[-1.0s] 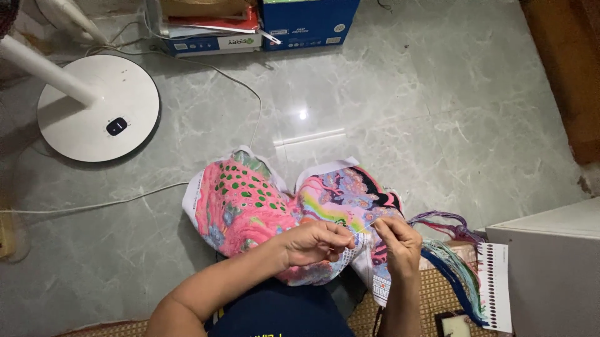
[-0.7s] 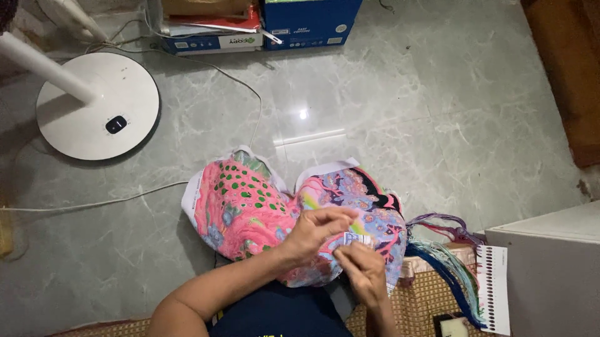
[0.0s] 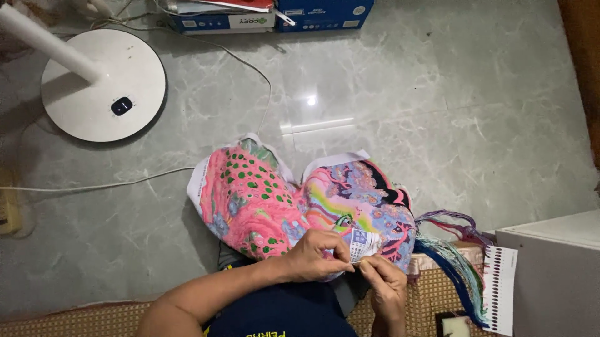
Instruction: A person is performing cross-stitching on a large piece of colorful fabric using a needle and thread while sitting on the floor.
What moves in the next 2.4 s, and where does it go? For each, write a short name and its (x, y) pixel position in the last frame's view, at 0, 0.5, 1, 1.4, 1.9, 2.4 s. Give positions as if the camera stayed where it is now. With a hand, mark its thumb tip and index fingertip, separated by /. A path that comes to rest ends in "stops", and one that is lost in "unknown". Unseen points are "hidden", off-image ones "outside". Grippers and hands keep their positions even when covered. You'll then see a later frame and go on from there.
thin pale embroidery thread: (356, 265) (353, 263) (361, 227) (389, 210) (434, 303) outside
left hand: (349, 269)/(342, 265) (348, 267)/(340, 262) (325, 216)/(318, 211) (235, 142)/(226, 141) (249, 127)/(243, 123) (251, 103)/(253, 95)
right hand: (363, 268)/(357, 266) (358, 263)/(353, 263) (381, 240)/(394, 221) (561, 282)/(559, 282) unknown

